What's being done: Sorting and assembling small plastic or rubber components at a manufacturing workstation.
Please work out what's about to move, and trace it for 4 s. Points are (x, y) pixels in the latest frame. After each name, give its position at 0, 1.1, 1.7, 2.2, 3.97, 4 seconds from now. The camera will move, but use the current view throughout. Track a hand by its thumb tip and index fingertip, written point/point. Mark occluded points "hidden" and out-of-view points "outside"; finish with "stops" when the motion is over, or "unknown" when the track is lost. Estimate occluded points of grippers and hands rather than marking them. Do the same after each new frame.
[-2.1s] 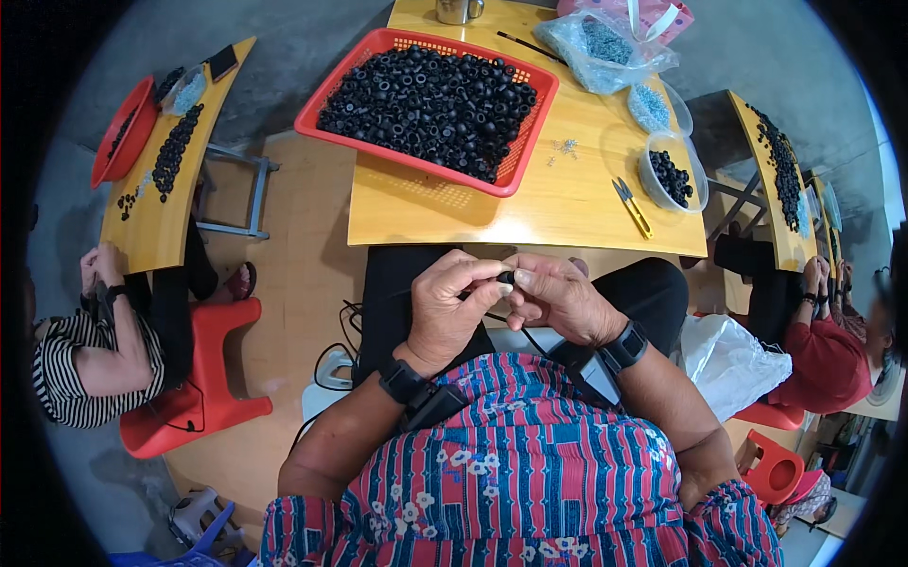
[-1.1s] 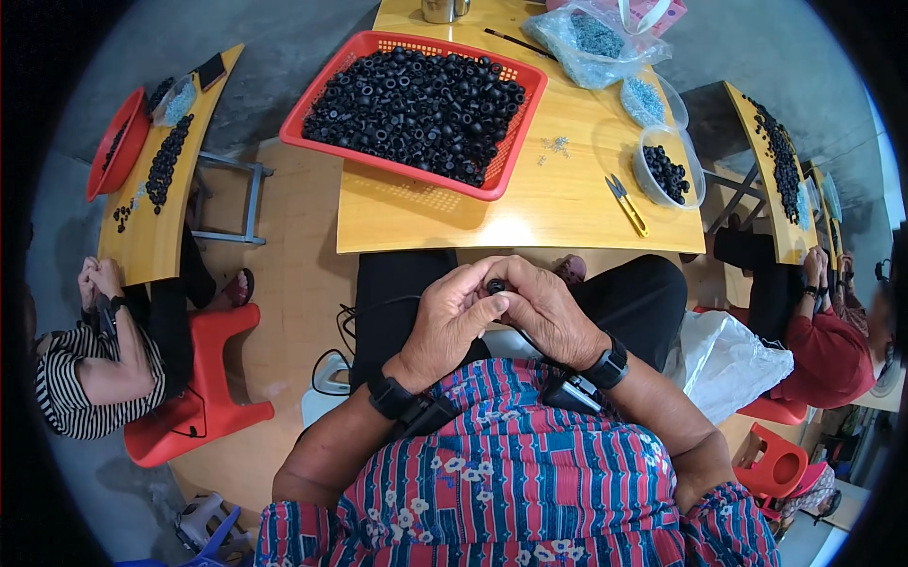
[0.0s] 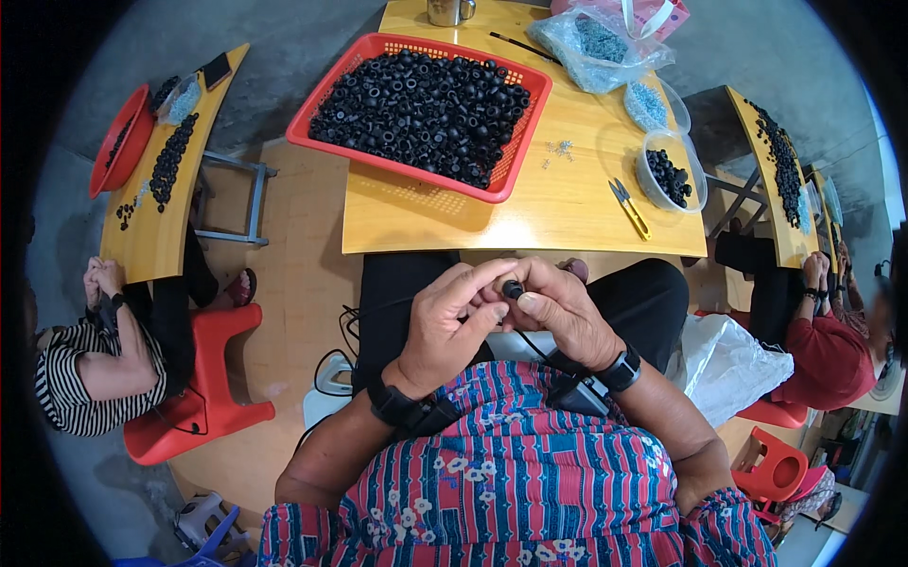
left hand: (510, 309)/(513, 265) (500, 304)/(507, 291) (499, 303)/(501, 289) (494, 300)/(496, 286) (492, 299)/(498, 278) (493, 299)/(498, 276)

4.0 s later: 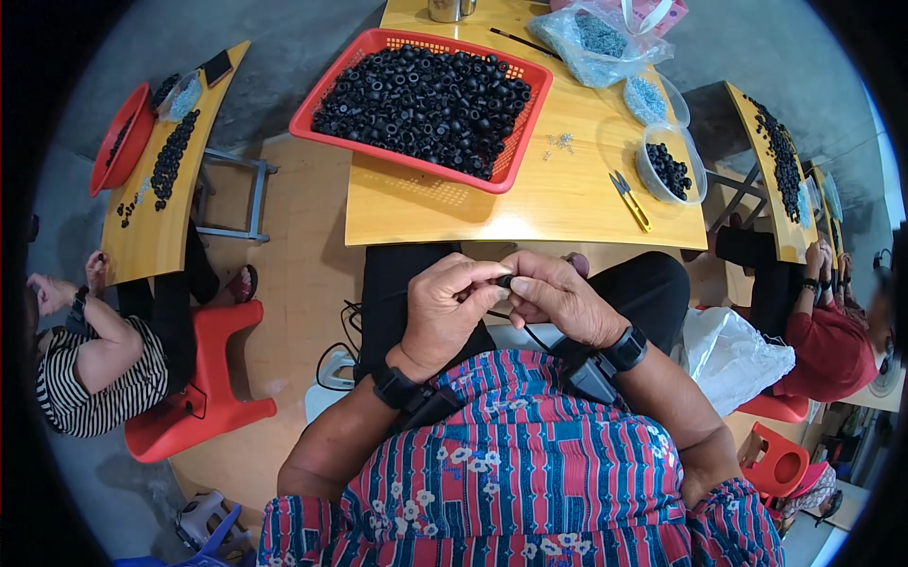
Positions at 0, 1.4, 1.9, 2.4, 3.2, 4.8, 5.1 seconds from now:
right hand: (513, 278)/(500, 287) (532, 269)/(499, 283) (527, 270)/(503, 294) (520, 282)/(513, 280) (512, 301)/(505, 262) (514, 292)/(509, 258) (510, 293)/(510, 259)

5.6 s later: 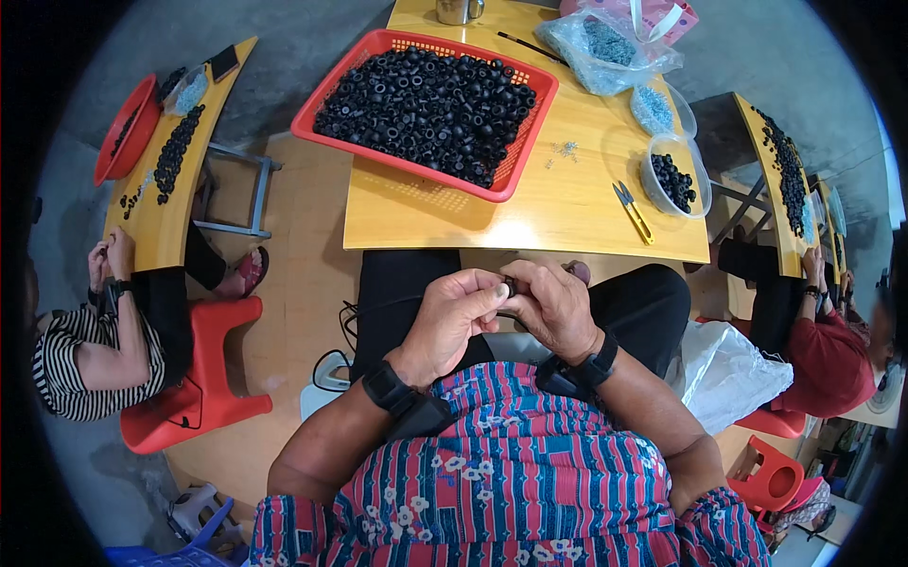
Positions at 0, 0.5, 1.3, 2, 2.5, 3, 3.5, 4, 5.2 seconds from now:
black round rubber cap assembly: (508, 285) (512, 288) (518, 292) (518, 294) (517, 294) (526, 283) hidden hidden hidden
left hand: (500, 287)/(505, 289) (507, 293)/(508, 288) (539, 325)/(524, 261) (535, 326)/(527, 254) (538, 330)/(525, 258) (528, 313)/(516, 243) (476, 288)/(493, 264) (463, 279)/(473, 250) (506, 272)/(511, 224)
right hand: (505, 302)/(511, 271) (505, 303)/(509, 270) (508, 309)/(514, 275) (508, 309)/(512, 271) (508, 309)/(516, 274) (520, 295)/(532, 265) (680, 187)/(698, 169) (519, 154)/(508, 142) (532, 255)/(522, 241)

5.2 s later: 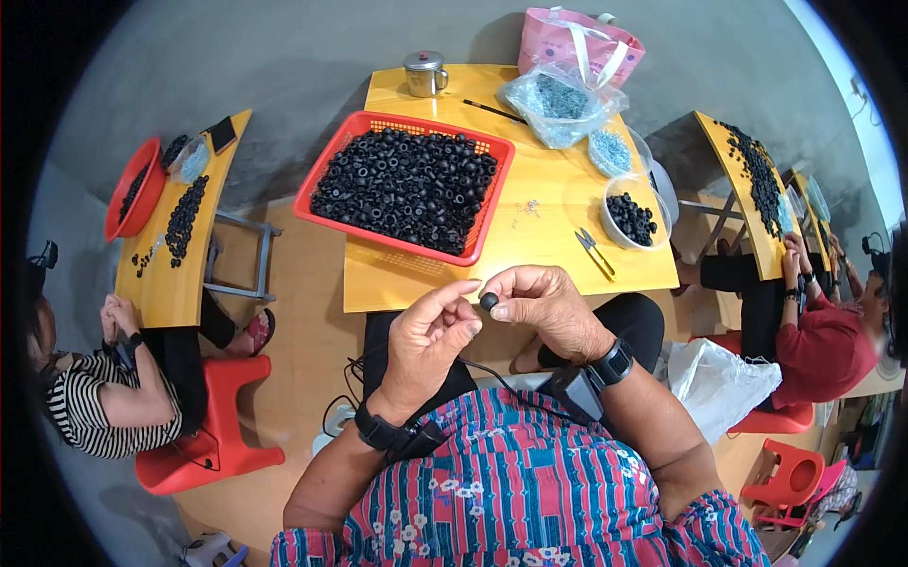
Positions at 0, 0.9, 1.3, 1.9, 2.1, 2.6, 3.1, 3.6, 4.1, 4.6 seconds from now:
black round rubber cap: (488, 301) (481, 317) (479, 313) (475, 304) (472, 307) (482, 316) (479, 315) (465, 316) (454, 316) (457, 318)
tiny pale blue plastic insert: hidden hidden hidden hidden hidden (483, 308) (474, 312) (466, 315) (455, 315) (459, 317)
left hand: (476, 325)/(476, 285) (484, 326)/(480, 313) (477, 324)/(478, 312) (473, 315)/(478, 301) (469, 317)/(476, 302) (479, 326)/(475, 313) (477, 324)/(472, 313) (462, 325)/(462, 313) stops
right hand: (494, 309)/(486, 299) (493, 301)/(492, 315) (524, 228)/(518, 218) (524, 247)/(528, 244) (516, 259)/(517, 256) (489, 302)/(489, 300) (478, 302)/(480, 304) (490, 225)/(483, 225) (461, 246)/(450, 243) (453, 244)/(448, 244)

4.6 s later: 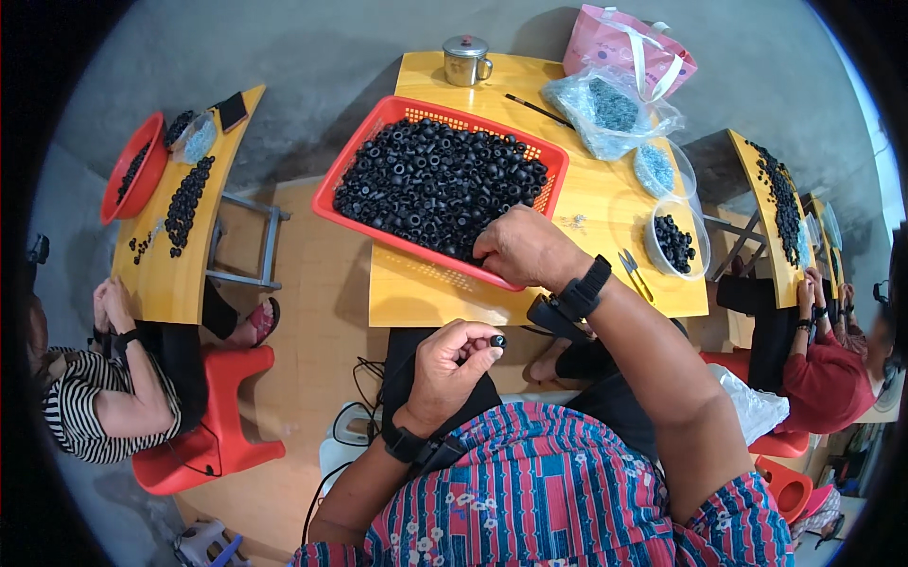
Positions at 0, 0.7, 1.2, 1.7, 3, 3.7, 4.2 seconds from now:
black round rubber cap: (498, 342) (494, 340) (498, 321) (507, 342) (518, 351) (523, 356) (523, 356)
tiny pale blue plastic insert: (499, 340) (496, 338) (499, 319) (507, 341) (519, 350) hidden hidden
small black plug: hidden hidden (517, 278) (521, 329) (536, 345) stops
left hand: (496, 351)/(496, 336) (489, 352)/(490, 336) (498, 332)/(496, 311) (504, 349)/(507, 334) (513, 362)/(514, 347) (520, 368)/(517, 353) (521, 368)/(517, 355)
right hand: (494, 256)/(487, 255) (501, 252)/(496, 242) (522, 294)/(521, 282) (526, 341)/(528, 335) (542, 352)/(539, 344) stops

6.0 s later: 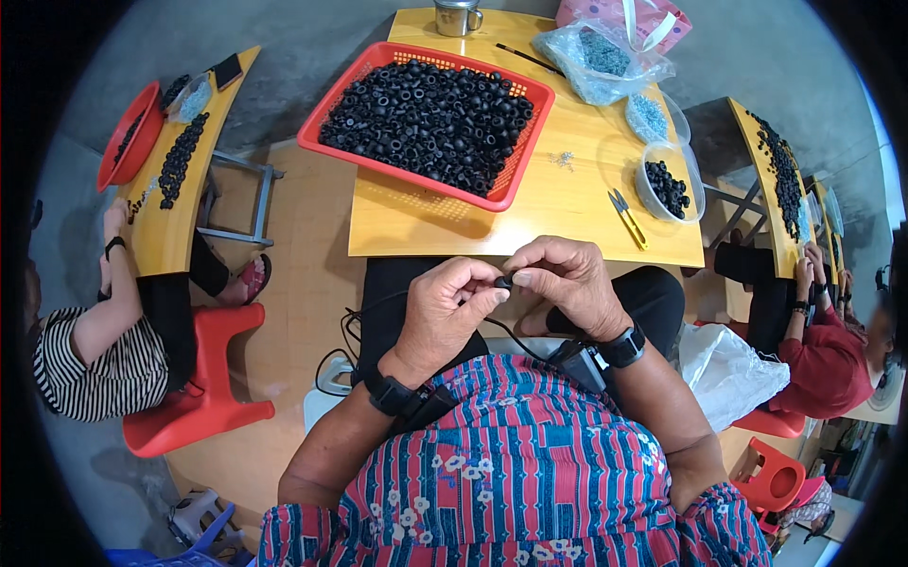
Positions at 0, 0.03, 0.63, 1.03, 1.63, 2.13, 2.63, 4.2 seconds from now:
right hand: (519, 278)/(513, 272) (519, 277)/(512, 271) (514, 273)/(507, 271) (513, 278)/(504, 278) (511, 277)/(504, 275) (512, 275)/(498, 287) stops

